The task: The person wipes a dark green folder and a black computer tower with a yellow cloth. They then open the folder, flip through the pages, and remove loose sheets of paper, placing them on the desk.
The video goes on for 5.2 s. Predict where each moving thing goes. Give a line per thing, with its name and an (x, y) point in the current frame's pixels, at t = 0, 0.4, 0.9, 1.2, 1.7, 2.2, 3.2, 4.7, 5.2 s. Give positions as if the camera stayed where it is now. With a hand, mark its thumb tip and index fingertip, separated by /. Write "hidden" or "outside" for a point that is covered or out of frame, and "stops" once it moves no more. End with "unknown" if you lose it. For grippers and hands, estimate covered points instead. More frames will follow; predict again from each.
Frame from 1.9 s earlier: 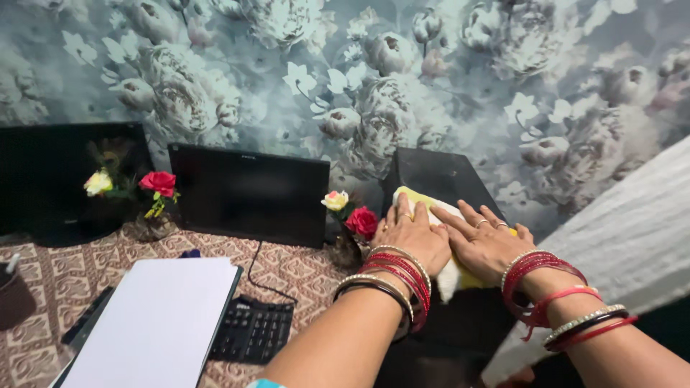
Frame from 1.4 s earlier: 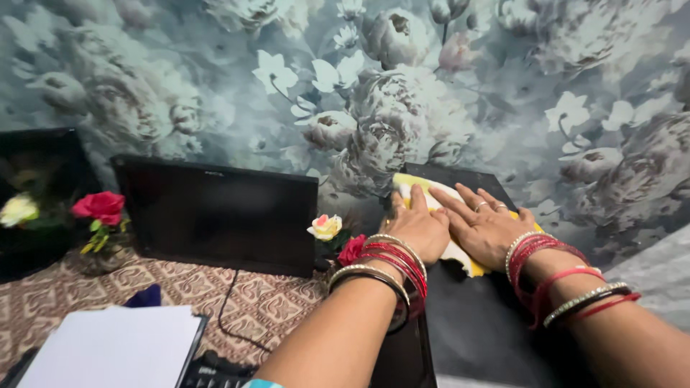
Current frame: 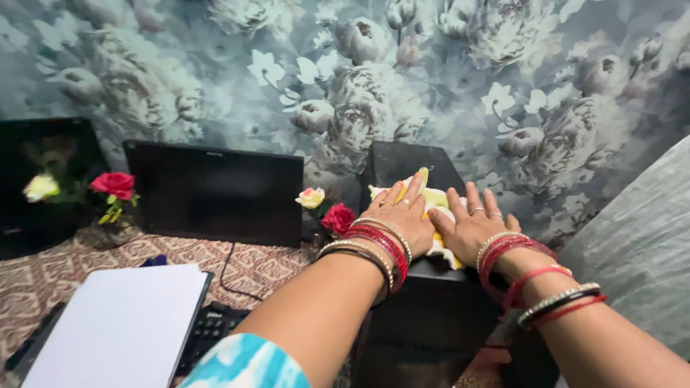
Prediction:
yellow and white cloth: (429, 216) (427, 226) (407, 213) (369, 246) (356, 258) (361, 255) (374, 322) (415, 194) (413, 160)
left hand: (425, 220)/(420, 193) (411, 216)/(408, 190) (396, 203)/(396, 177) (352, 240)/(346, 212) (344, 281)/(338, 259) (338, 299)/(340, 257) (355, 334)/(361, 298) (402, 188)/(392, 165) (404, 152)/(387, 134)
right hand: (433, 213)/(451, 189) (421, 219)/(438, 195) (401, 212)/(407, 182) (368, 247)/(361, 219) (350, 292)/(336, 267) (356, 285)/(352, 252) (361, 350)/(361, 337) (418, 211)/(420, 188) (417, 169)/(420, 152)

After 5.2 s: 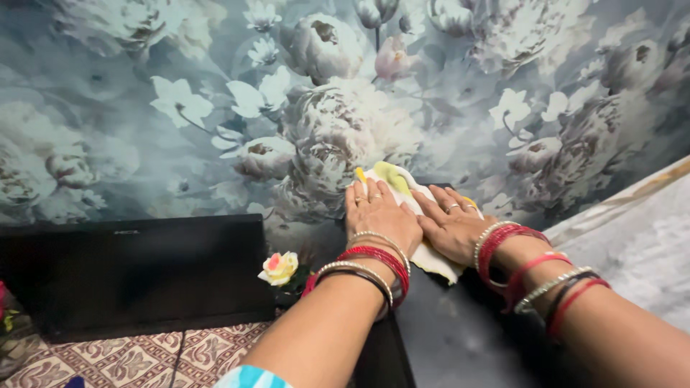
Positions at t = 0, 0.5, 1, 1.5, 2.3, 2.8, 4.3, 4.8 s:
yellow and white cloth: (415, 210) (417, 209) (425, 228) (460, 324) outside outside outside outside
left hand: (405, 204)/(376, 178) (402, 186)/(391, 172) (422, 234)/(418, 204) (456, 320)/(450, 271) outside outside outside outside
right hand: (423, 222)/(420, 194) (418, 213)/(410, 197) (431, 244)/(420, 227) (472, 328)/(461, 285) outside outside outside outside

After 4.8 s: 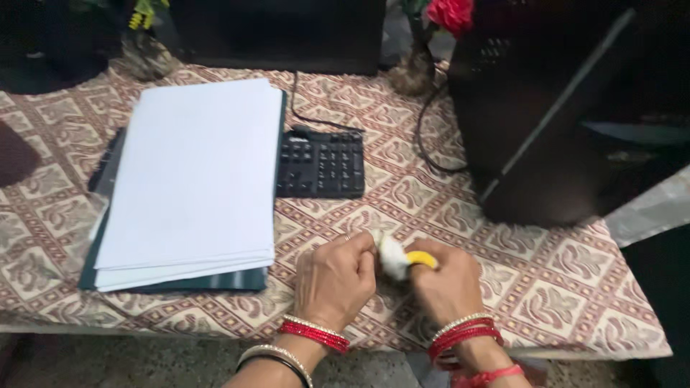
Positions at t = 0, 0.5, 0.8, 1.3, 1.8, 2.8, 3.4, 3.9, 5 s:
yellow and white cloth: (399, 259) (345, 202) (323, 132) (260, 89) (221, 60) (232, 78) (255, 98) stops
stack of loose white paper sheets: (192, 181) (192, 181) (192, 181) (191, 171) (205, 162) (191, 164) (202, 167) (197, 168) (216, 142)
dark green folder with documents: (190, 192) (190, 192) (190, 192) (181, 175) (185, 156) (140, 142) (123, 131) (95, 115) (95, 115)
left hand: (362, 260)/(365, 263) (248, 184)/(262, 178) (254, 183)/(259, 163) (222, 142)/(224, 124) (177, 125)/(167, 107) (151, 132)/(143, 97) (148, 131)/(154, 125) (143, 169)/(110, 157) (146, 107)/(184, 141)
right hand: (423, 268)/(409, 249) (393, 212)/(392, 205) (359, 175)/(368, 149) (305, 144)/(307, 113) (257, 119)/(276, 98) (261, 127)/(270, 106) (215, 146)/(233, 125) (207, 174)/(214, 169) (242, 126)/(246, 137)

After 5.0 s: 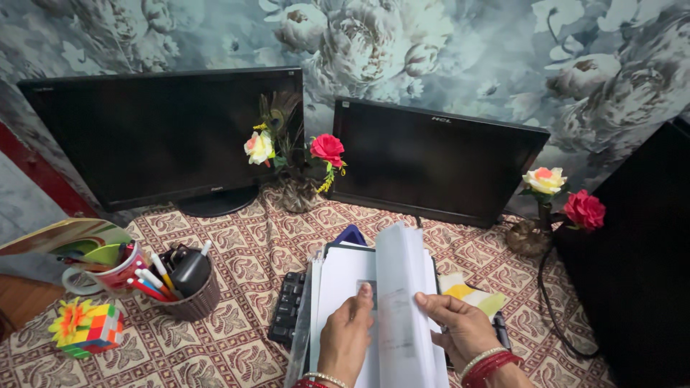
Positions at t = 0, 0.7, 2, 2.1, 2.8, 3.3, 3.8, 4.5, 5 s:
stack of loose white paper sheets: (404, 313) (387, 315) (404, 319) (407, 319) (410, 319) (407, 322) (416, 324) stops
left hand: (364, 287)/(371, 304) (340, 309)/(332, 294) (373, 313)/(363, 296) (385, 319)/(370, 297) (387, 320)/(371, 296) (341, 315)/(337, 295) (379, 318)/(370, 304) (405, 331)/(385, 303) (338, 315)/(337, 298)
right hand: (425, 298)/(423, 304) (420, 294)/(421, 288) (412, 309)/(412, 292) (399, 308)/(396, 307) (396, 314)/(395, 315) (456, 301)/(457, 300) (412, 322)/(404, 319) (410, 318)/(410, 319) (468, 311)/(464, 317)

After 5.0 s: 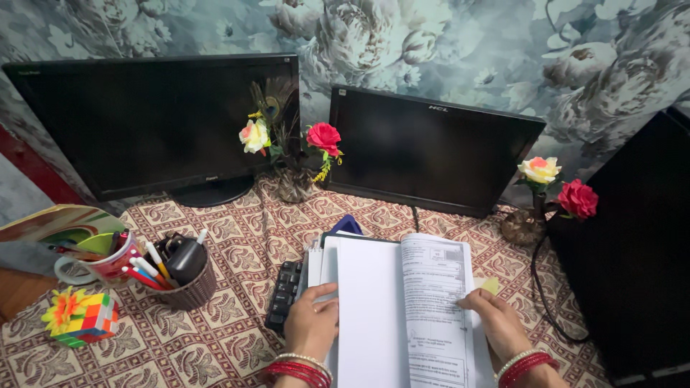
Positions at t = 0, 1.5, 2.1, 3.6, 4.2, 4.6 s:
left hand: (335, 304)/(334, 288) (393, 306)/(373, 289) (336, 309)/(331, 295) (398, 317)/(383, 294) (399, 313)/(381, 300) (382, 315)/(359, 302)
right hand: (463, 299)/(459, 305) (398, 321)/(399, 306) (473, 293)/(471, 295) (404, 303)/(398, 302) (406, 306)/(398, 304) (403, 312)/(399, 306)

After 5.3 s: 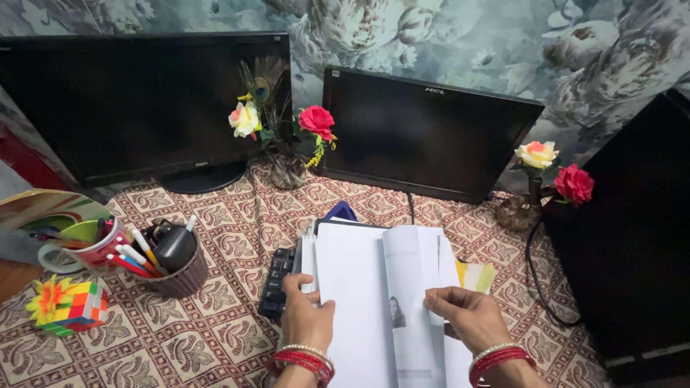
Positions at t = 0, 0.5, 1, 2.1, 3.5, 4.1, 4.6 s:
stack of loose white paper sheets: (394, 307) (402, 306) (398, 307) (404, 306) (448, 225) (468, 269) (539, 343)
left hand: (331, 302)/(314, 285) (395, 311)/(374, 299) (377, 303)/(363, 308) (342, 307)/(319, 287) (380, 246)/(351, 205) (420, 264)/(396, 248) (499, 332)/(482, 297)
right hand: (429, 301)/(427, 301) (399, 307)/(395, 306) (386, 315)/(388, 310) (472, 292)/(471, 299) (476, 267)/(481, 251) (504, 275)/(520, 264) (589, 356)/(605, 315)

